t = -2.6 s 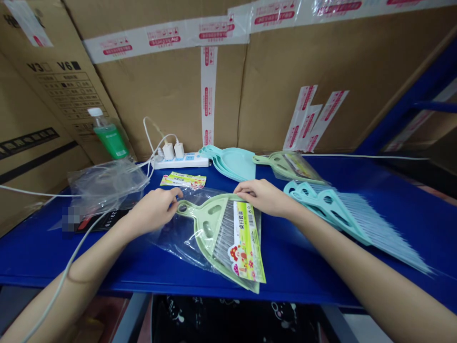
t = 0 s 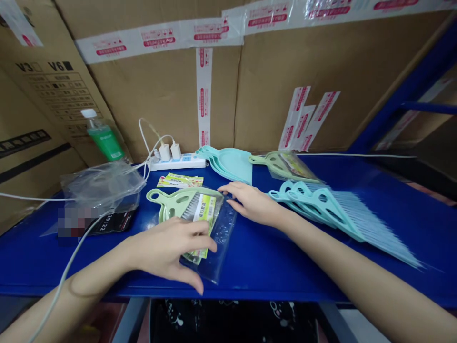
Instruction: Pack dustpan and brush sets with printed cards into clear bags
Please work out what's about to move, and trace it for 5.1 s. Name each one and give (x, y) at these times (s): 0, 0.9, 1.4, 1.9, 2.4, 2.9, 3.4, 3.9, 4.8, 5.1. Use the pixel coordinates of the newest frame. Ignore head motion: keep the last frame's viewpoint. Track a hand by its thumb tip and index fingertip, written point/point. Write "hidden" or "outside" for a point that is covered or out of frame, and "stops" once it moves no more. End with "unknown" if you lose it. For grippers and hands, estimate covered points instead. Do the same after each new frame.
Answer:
green dustpan and brush set with card in clear bag: (191, 217) (208, 216) (216, 211) (222, 209) (222, 210) stops
left hand: (206, 285)/(212, 253) (182, 259)/(185, 269) (174, 242)/(183, 250) (191, 227)/(195, 237) (196, 235)/(197, 238) (195, 231)/(195, 237) (196, 233)/(196, 239) (194, 233)/(195, 239) (192, 231)/(195, 239) (197, 233)/(198, 238)
right hand: (230, 199)/(216, 194) (260, 219)/(247, 220) (242, 194)/(245, 198) (254, 199)/(246, 197) (247, 192)/(244, 190) (243, 189)/(237, 182) (248, 196)/(231, 187) (249, 196)/(235, 187) (246, 194)/(236, 190) (233, 210)/(234, 211)

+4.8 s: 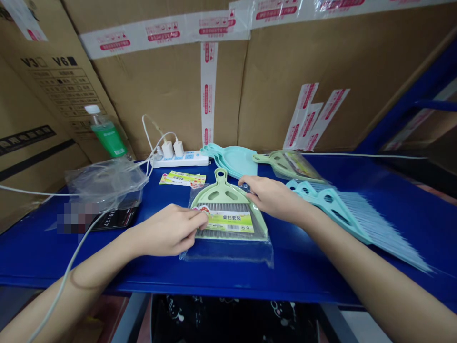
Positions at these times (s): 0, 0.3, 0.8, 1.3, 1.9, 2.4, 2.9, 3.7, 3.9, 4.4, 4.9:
left hand: (194, 229)/(197, 236) (199, 231)/(200, 236) (198, 231)/(199, 239) (208, 243)/(210, 233) (211, 241)/(208, 240) (209, 240)/(207, 236) (205, 229)/(203, 233) (199, 234)/(196, 244) (197, 233)/(195, 245) (193, 235)/(195, 244) (175, 243)/(195, 248)
right hand: (249, 193)/(238, 188) (236, 208)/(237, 210) (240, 232)/(240, 236) (240, 232)/(244, 233) (241, 236)/(244, 237) (243, 236)/(246, 236) (244, 239)/(246, 243) (251, 241)/(251, 224) (252, 241)/(250, 221) (253, 245)/(252, 225) (256, 243)/(251, 225)

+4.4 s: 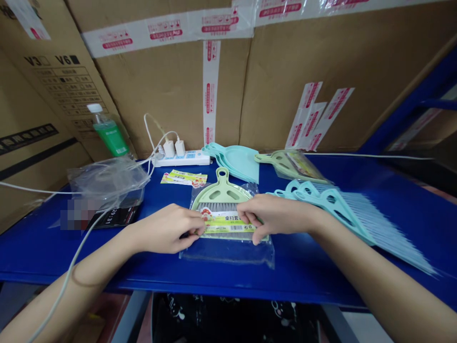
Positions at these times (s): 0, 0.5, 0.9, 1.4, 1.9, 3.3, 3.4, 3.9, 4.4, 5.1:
left hand: (194, 234)/(196, 243) (177, 242)/(196, 247) (199, 236)/(194, 245) (200, 227)/(195, 236) (199, 223)/(197, 229) (195, 218)/(214, 223) (194, 219)/(218, 223) (197, 217)/(221, 221) (198, 220)/(218, 222) (181, 214)/(200, 221)
right hand: (254, 245)/(253, 225) (258, 243)/(253, 225) (257, 240)/(253, 225) (243, 229)/(258, 233) (256, 229)/(253, 230) (256, 218)/(247, 220) (258, 217)/(249, 219) (243, 221)/(229, 224) (241, 224)/(232, 232) (258, 222)/(262, 236)

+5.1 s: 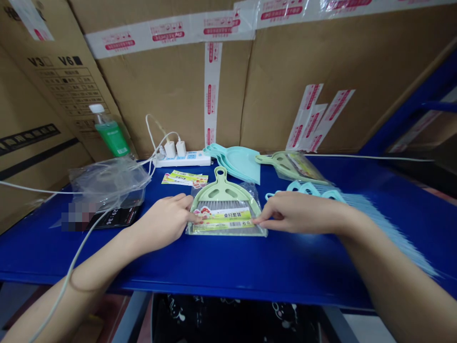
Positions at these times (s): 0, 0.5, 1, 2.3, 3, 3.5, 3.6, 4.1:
left hand: (182, 215)/(201, 222) (179, 213)/(191, 223) (194, 215)/(190, 219) (191, 214)/(192, 217) (200, 225)/(219, 221) (194, 221)/(209, 221) (193, 220)/(207, 222) (185, 214)/(192, 223)
right hand: (259, 223)/(263, 237) (256, 220)/(263, 227) (261, 219)/(262, 216) (255, 215)/(260, 217) (239, 223)/(222, 225) (248, 222)/(234, 225) (252, 222)/(239, 227) (254, 216)/(264, 225)

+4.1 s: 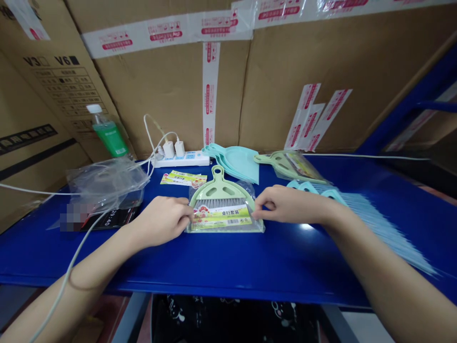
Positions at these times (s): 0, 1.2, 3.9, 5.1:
green dustpan and brush set with card in clear bag: (223, 205) (222, 202) hidden (306, 161)
light blue hand brush: (357, 213) (357, 213) (357, 213) (328, 217)
bunch of light blue hand brushes: (309, 189) (309, 189) (309, 189) (312, 207)
left hand: (183, 215)/(191, 224) (190, 217)/(186, 224) (201, 228)/(217, 224) (192, 207)/(199, 204)
right hand: (253, 216)/(263, 225) (252, 209)/(254, 201) unknown

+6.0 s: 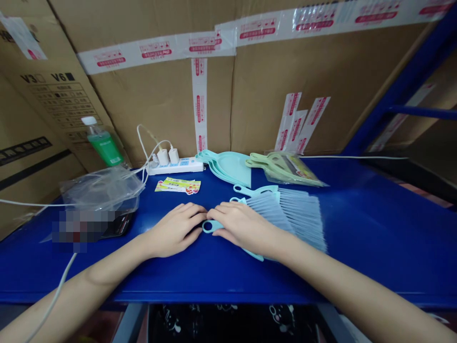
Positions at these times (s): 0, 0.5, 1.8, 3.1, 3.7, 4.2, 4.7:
light blue hand brush: (256, 233) (249, 234) (212, 230) (223, 245) (232, 240) (255, 240) (267, 235)
bunch of light blue hand brushes: (286, 210) (291, 220) (276, 211) (297, 207) (306, 207) stops
left hand: (200, 228)/(211, 223) (209, 226)/(214, 224) (172, 211)/(181, 213) (197, 229)/(200, 230) (202, 217)/(206, 217) (223, 210)/(221, 207) (219, 177)/(227, 176)
right hand: (214, 231)/(209, 222) (254, 192)/(246, 195) (263, 182)/(264, 190) (266, 204)/(251, 198) (215, 242)/(210, 205) (223, 218)/(223, 210) (233, 209)/(238, 212)

